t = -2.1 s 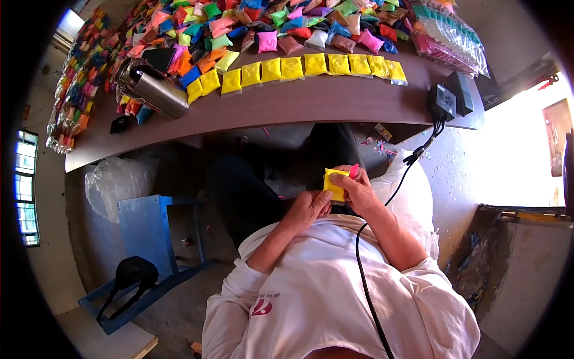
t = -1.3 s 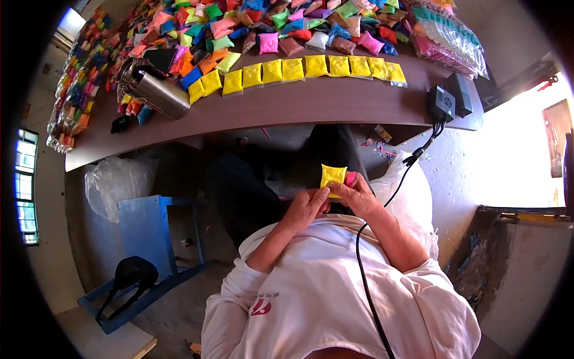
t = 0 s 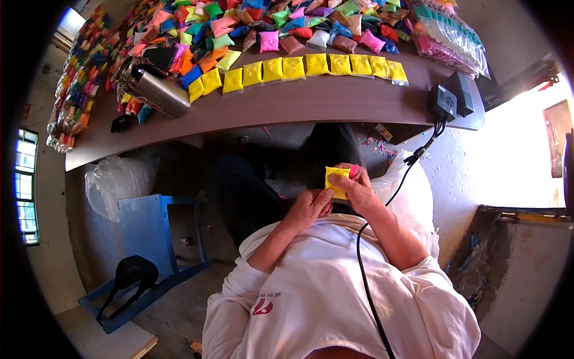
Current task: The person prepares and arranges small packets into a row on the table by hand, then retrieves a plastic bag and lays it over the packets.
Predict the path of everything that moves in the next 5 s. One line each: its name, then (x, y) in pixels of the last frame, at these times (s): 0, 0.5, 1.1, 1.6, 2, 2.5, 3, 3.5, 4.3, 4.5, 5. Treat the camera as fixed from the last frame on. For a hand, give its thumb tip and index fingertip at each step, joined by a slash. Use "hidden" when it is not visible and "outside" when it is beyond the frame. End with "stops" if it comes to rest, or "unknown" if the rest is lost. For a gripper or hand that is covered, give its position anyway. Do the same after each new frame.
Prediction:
right hand: (335, 175)/(331, 177) (337, 177)/(333, 180) (334, 177)/(332, 181) (336, 170)/(332, 173) (336, 183)/(332, 185) (337, 184)/(334, 186) (339, 179)/(333, 181) (349, 172)/(331, 177) (348, 176)/(334, 172) (340, 180)/(338, 176) (337, 184)/(334, 185)

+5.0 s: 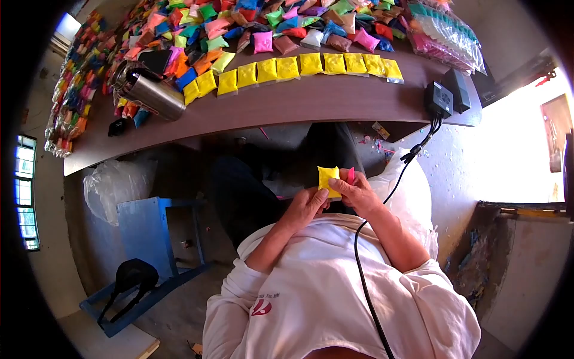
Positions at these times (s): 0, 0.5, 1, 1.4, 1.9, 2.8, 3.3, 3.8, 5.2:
yellow packet: (329, 182) (331, 182) (328, 179) (329, 178) (329, 179) (325, 177) (327, 179) (358, 142) (405, 64)
small pink plastic tool: (351, 175) (353, 173) (350, 178) (351, 172) (344, 171) (345, 174) (345, 175) (376, 140) hidden
left hand: (327, 191)/(328, 201) (328, 191)/(328, 202) (327, 190)/(326, 201) (327, 190)/(326, 204) (329, 191)/(328, 205) (327, 189)/(324, 204) (328, 191)/(325, 207) (327, 191)/(320, 208) (301, 176)/(299, 193)
right hand: (332, 183)/(330, 185) (335, 176)/(331, 180) (331, 184)/(326, 185) (332, 178)/(328, 180) (330, 175)/(327, 181) (334, 178)/(330, 183) (332, 179)/(327, 184) (363, 144)/(360, 143) (397, 70)/(405, 65)

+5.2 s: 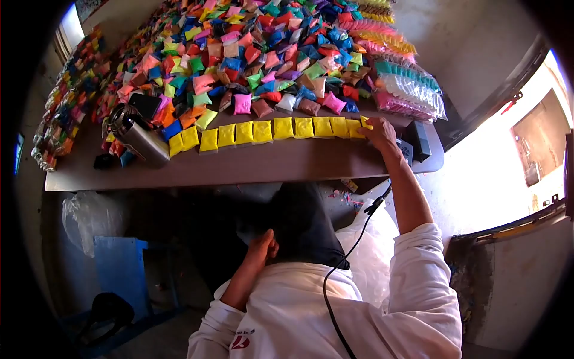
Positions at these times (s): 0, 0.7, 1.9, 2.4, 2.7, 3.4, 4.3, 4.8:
small pink plastic tool: hidden (337, 120) hidden hidden hidden hidden (327, 113) (327, 113)
left hand: (272, 230)/(270, 245) (268, 229)/(267, 243) (259, 229)/(260, 243) (257, 230)/(259, 244) (255, 229)/(258, 243) (257, 229)/(257, 242) (268, 226)/(266, 238) (269, 226)/(267, 238)
right hand: (360, 131)/(368, 124) (330, 127)/(338, 121) (247, 132)/(254, 127) (211, 134)/(218, 126) (197, 137)/(201, 129) (266, 147)/(277, 146) (413, 242)/(403, 249) (381, 283)/(393, 282)

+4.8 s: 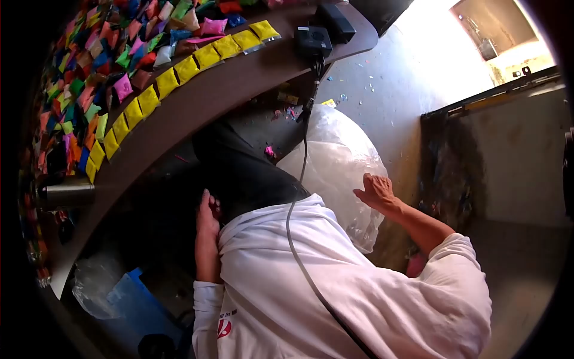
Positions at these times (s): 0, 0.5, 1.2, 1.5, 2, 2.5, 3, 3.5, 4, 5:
clear plastic bag: (345, 184) (351, 180) (354, 177) (353, 182) (353, 182) (353, 186) (355, 183) (335, 120) (161, 156) (202, 196)
left hand: (206, 189)/(211, 202) (206, 189)/(211, 202) (206, 189)/(211, 202) (206, 189)/(212, 202) (204, 189)/(211, 202) (204, 190)/(210, 203) (203, 190)/(209, 203) (202, 190)/(207, 204) (178, 205)/(197, 215) (174, 229)/(189, 232)
right hand: (356, 194)/(371, 188) (369, 174)/(378, 177) (378, 161)/(380, 175) (357, 184)/(364, 179) (353, 191)/(364, 186) (351, 195)/(358, 194) (357, 186)/(359, 183) (374, 108)/(373, 125) (183, 188)/(189, 182) (215, 216)/(206, 200)

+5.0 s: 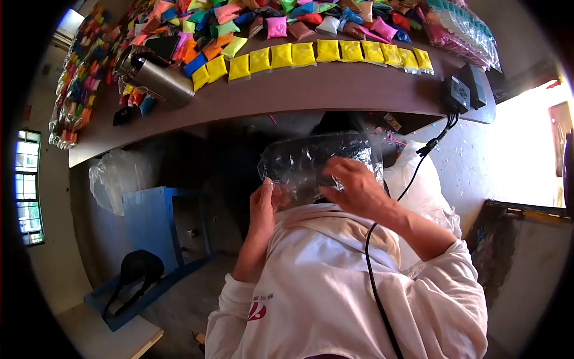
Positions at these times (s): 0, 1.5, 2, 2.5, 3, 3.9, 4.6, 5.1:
clear plastic bag: (320, 168) (334, 161) (333, 164) (336, 163) (335, 100) (315, 58) (328, 60) (335, 61)
left hand: (267, 181)/(280, 191) (272, 181)/(286, 193) (291, 179)/(296, 186) (290, 169)/(294, 178) (285, 130)/(288, 138) (271, 72)/(273, 79) (268, 67)/(273, 76) (274, 65)/(276, 79)
right hand: (327, 192)/(327, 174) (385, 181)/(388, 185) (349, 202)/(341, 181) (319, 197)/(314, 182) (330, 149)/(329, 149) (294, 87)/(293, 84) (322, 95)/(329, 80) (331, 86)/(331, 68)

